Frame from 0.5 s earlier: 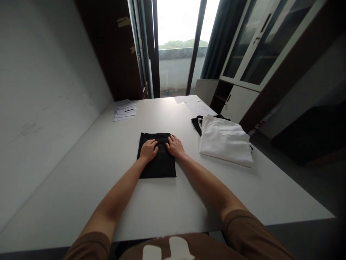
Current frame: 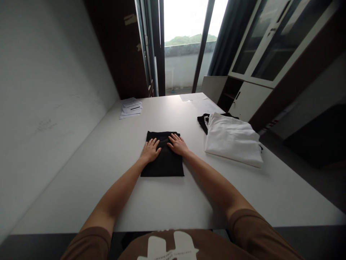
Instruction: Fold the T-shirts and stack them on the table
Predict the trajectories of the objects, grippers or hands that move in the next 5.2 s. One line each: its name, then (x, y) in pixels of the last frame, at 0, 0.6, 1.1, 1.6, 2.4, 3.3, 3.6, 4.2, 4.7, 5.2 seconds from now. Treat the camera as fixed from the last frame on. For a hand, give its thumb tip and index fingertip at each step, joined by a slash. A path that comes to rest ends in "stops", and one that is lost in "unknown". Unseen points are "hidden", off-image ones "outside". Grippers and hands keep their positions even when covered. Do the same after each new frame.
folded black T-shirt: (164, 155) (164, 155) (167, 148) stops
left hand: (160, 148)/(158, 141) (156, 147)/(154, 141) (175, 165)/(180, 159) (178, 173)/(187, 172) (164, 152)/(163, 145) (162, 151)/(160, 144) unknown
right hand: (167, 144)/(167, 137) (168, 144)/(169, 137) (177, 139)/(176, 134) stops

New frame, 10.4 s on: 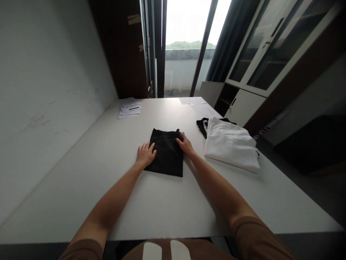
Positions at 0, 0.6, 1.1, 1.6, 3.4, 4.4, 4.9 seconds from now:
folded black T-shirt: (165, 153) (165, 153) (166, 152) (165, 152) (174, 153) (204, 113) (221, 133)
left hand: (156, 150)/(154, 144) (156, 151)/(154, 144) (156, 151)/(154, 144) (155, 150)/(154, 143) (152, 141)/(152, 139) (152, 142)/(156, 141) (155, 143)/(158, 144)
right hand: (177, 139)/(179, 132) (176, 141)/(174, 138) (174, 138)/(173, 135) (177, 137)/(171, 134) (173, 132)/(167, 129) (218, 89)/(212, 86) unknown

